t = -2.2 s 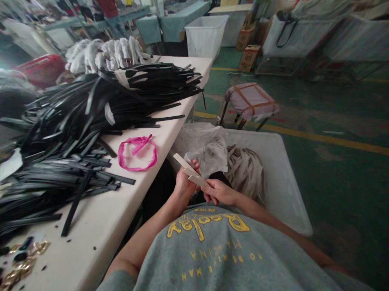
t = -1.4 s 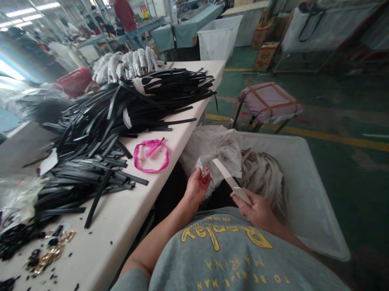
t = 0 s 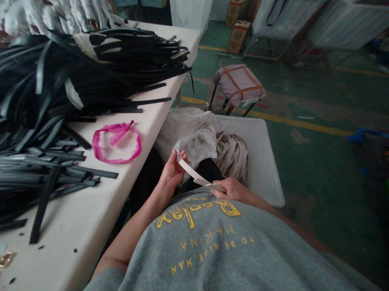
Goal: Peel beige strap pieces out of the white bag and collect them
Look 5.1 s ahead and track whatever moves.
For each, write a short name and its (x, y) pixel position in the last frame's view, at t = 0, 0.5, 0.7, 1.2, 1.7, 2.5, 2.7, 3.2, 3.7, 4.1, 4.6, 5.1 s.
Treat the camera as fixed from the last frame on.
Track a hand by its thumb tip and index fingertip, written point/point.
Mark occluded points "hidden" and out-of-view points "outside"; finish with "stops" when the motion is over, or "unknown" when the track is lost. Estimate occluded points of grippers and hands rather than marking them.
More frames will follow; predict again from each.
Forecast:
beige strap: (198, 178) (206, 171) (205, 173) (210, 175) (234, 168) (270, 168) (278, 172) (264, 177) (258, 170) (248, 163) (246, 164) (245, 172)
thin white sleeve: (180, 150) (182, 151) (180, 148) (189, 148) (220, 136) (262, 137) (297, 134) (264, 155) (252, 156) (243, 151) (242, 153) (240, 152)
left hand: (175, 150)/(179, 152) (183, 152)/(184, 154) (182, 151)/(184, 155) (194, 152)/(195, 154) (221, 143)/(221, 147) (268, 155)/(258, 158) (294, 147)/(282, 150) (268, 174)/(257, 175) (254, 164)/(246, 166) (248, 159)/(241, 162) (243, 158)/(240, 164) (243, 159)/(231, 160)
right hand: (212, 192)/(217, 198) (215, 184)/(215, 189) (214, 186)/(214, 191) (218, 185)/(217, 190) (237, 181)/(232, 185) (265, 179)/(251, 181) (274, 193)/(257, 190) (261, 187)/(252, 192) (255, 176)/(247, 183) (246, 171)/(239, 177) (242, 169)/(237, 175) (244, 183)/(243, 192)

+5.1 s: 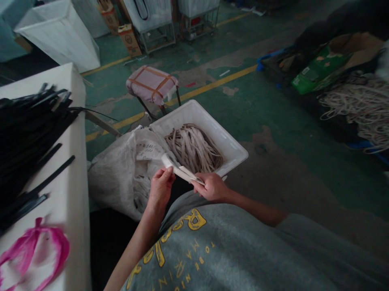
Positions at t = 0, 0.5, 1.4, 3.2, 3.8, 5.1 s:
beige strap: (185, 173) (179, 173) (182, 173) (147, 184) (136, 187) (166, 166)
thin white sleeve: (167, 161) (159, 158) (166, 166) hidden hidden hidden
left hand: (172, 167)/(168, 172) (168, 168)/(161, 170) (173, 174)/(168, 177) (28, 183)/(55, 173) (131, 193)/(146, 193) (169, 190)/(176, 195)

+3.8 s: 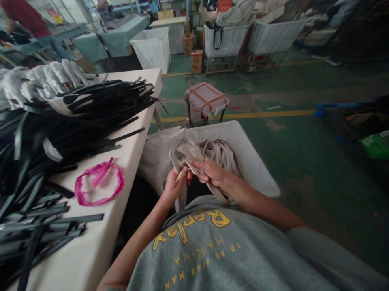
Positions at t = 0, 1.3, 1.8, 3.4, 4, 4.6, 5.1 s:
beige strap: (190, 164) (217, 159) (237, 157) hidden hidden hidden hidden
beige strap: hidden hidden hidden (215, 179) (202, 164) (205, 169) (186, 163)
thin white sleeve: hidden hidden hidden hidden hidden (180, 188) (178, 174)
left hand: (187, 166)/(190, 174) (210, 180)/(212, 188) (199, 180)/(201, 177) unknown
right hand: (190, 161)/(189, 170) (213, 162)/(218, 166) (255, 137)/(255, 142) (196, 167)/(198, 170) (197, 168)/(198, 173) (197, 171)/(196, 177) (169, 159)/(172, 162)

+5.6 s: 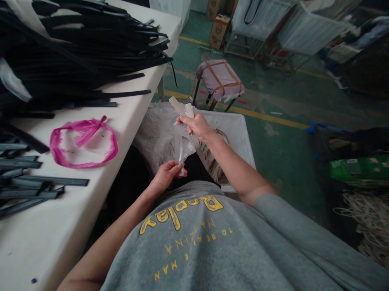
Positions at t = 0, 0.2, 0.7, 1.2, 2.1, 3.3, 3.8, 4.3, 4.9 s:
beige strap: (193, 136) (190, 136) (199, 156) (194, 166) (196, 162) hidden hidden (243, 161) (222, 162)
thin white sleeve: (180, 150) (176, 147) (170, 148) (170, 147) (172, 150) hidden hidden hidden (218, 136)
left hand: (185, 165)/(184, 166) (186, 165)/(184, 167) (172, 152)/(171, 154) (177, 151)/(174, 156) (172, 146)/(174, 152) unknown
right hand: (177, 117)/(178, 121) (174, 118)/(174, 123) (197, 159)/(198, 167) (197, 171)/(195, 178) (197, 167)/(194, 173) unknown

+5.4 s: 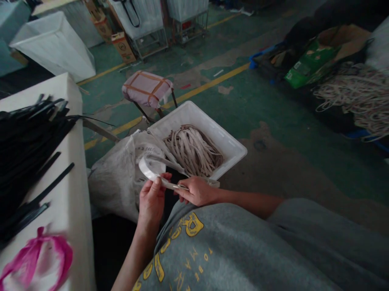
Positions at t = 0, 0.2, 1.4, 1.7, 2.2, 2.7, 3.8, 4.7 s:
beige strap: (170, 184) (166, 190) (169, 171) (148, 166) (153, 185) (158, 181) (169, 165) (193, 146)
thin white sleeve: (146, 167) (145, 174) (139, 156) (144, 178) (157, 227) hidden hidden hidden
left hand: (158, 178)/(161, 177) (155, 182)/(158, 181) (131, 151)/(140, 149) (75, 146)/(81, 143) (140, 181)/(156, 181) (168, 194)/(172, 190) (175, 181)/(180, 184) (143, 194)/(141, 187)
right hand: (174, 191)/(176, 197) (171, 198)/(174, 202) (193, 185)/(191, 188) (203, 177)/(210, 183) (139, 173)/(152, 178) (143, 153)/(151, 148) (160, 153)/(170, 154) (178, 133)/(173, 129)

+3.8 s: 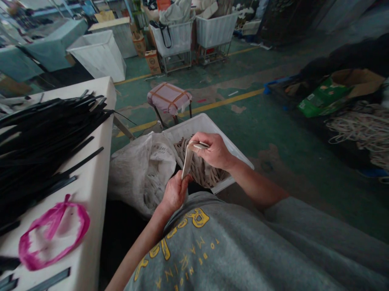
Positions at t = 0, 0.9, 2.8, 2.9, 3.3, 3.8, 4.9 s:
beige strap: (188, 160) (207, 150) hidden hidden hidden hidden hidden
beige strap: hidden hidden (139, 160) (132, 159) (140, 161) (139, 155) (160, 183)
thin white sleeve: hidden hidden (73, 183) (71, 183) (142, 186) (145, 197) (134, 170)
left hand: (188, 176)/(192, 181) (157, 184)/(154, 178) unknown
right hand: (187, 146)/(192, 150) (196, 137)/(192, 132) (140, 171)/(140, 188) (136, 173)/(136, 192) (134, 185)/(136, 191) (134, 177)/(138, 184) (165, 192)/(176, 200)

